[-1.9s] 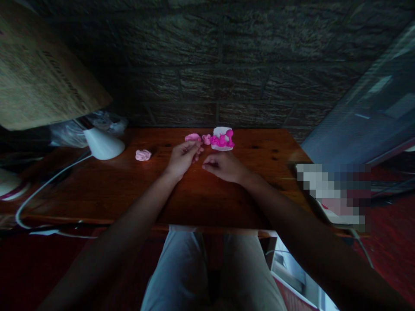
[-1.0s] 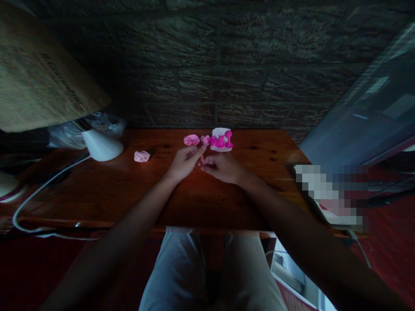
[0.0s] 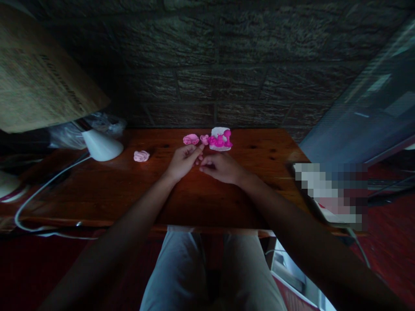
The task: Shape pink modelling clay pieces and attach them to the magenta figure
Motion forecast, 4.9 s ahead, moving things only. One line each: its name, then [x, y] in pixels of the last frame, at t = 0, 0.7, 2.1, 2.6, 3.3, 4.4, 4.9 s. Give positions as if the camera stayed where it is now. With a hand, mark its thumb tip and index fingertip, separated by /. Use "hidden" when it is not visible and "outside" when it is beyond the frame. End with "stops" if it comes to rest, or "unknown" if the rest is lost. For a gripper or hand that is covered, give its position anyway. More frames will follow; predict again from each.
flattened pale pink clay lump: hidden hidden [221, 172] [222, 174] [220, 162] [218, 164] [218, 164]
left hand: [207, 145]/[201, 157] [207, 147]/[201, 159] [206, 150]/[198, 149] [205, 143]/[200, 153] [204, 148]/[202, 146] [212, 142]/[215, 140] [217, 151]/[217, 143]
right hand: [201, 169]/[199, 171] [200, 171]/[199, 173] [207, 166]/[206, 162] [216, 172]/[219, 175] [218, 160]/[217, 161] [213, 141]/[211, 145] [210, 146]/[211, 144]

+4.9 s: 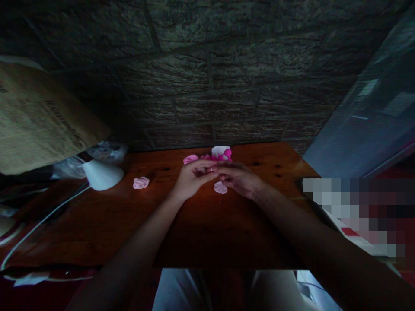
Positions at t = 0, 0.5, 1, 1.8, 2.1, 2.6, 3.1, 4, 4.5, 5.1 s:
left hand: [218, 174]/[218, 165] [217, 173]/[214, 172] [222, 177]/[220, 173] [221, 176]/[220, 171] [219, 174]/[218, 168] [216, 169]/[219, 166] [213, 164]/[212, 171] [215, 171]/[214, 169] [218, 168]/[221, 172] [220, 170]/[217, 179]

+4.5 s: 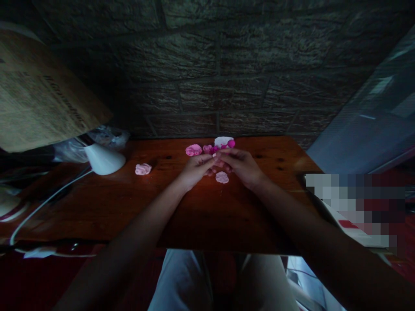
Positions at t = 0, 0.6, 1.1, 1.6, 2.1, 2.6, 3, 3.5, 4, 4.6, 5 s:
left hand: [221, 157]/[224, 162] [224, 159]/[220, 169] [220, 154]/[216, 167] [219, 151]/[218, 165] [221, 157]/[215, 166] [225, 158]/[221, 165] [222, 158]/[220, 166] [221, 156]/[220, 166] [221, 158]/[219, 167] [219, 161]/[218, 172] [221, 162]/[217, 173]

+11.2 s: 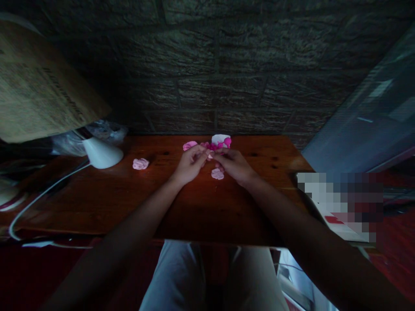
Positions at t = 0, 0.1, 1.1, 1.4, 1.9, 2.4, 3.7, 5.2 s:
right hand: [207, 154]/[210, 158] [207, 154]/[210, 158] [207, 154]/[210, 158] [207, 154]/[209, 159] [208, 154]/[208, 157] [208, 155]/[208, 158] [208, 157]/[207, 162] [207, 164]/[205, 169]

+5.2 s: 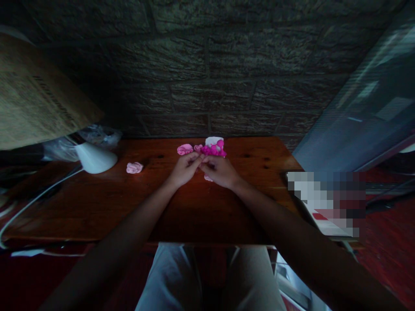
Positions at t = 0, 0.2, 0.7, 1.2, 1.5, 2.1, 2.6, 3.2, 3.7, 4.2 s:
right hand: [200, 165]/[198, 171] [200, 165]/[197, 171] [200, 166]/[197, 172] [200, 166]/[198, 172] [199, 167]/[197, 172] [200, 167]/[198, 173] [200, 168]/[198, 175] [200, 167]/[198, 175] [200, 159]/[200, 164] [201, 154]/[201, 158]

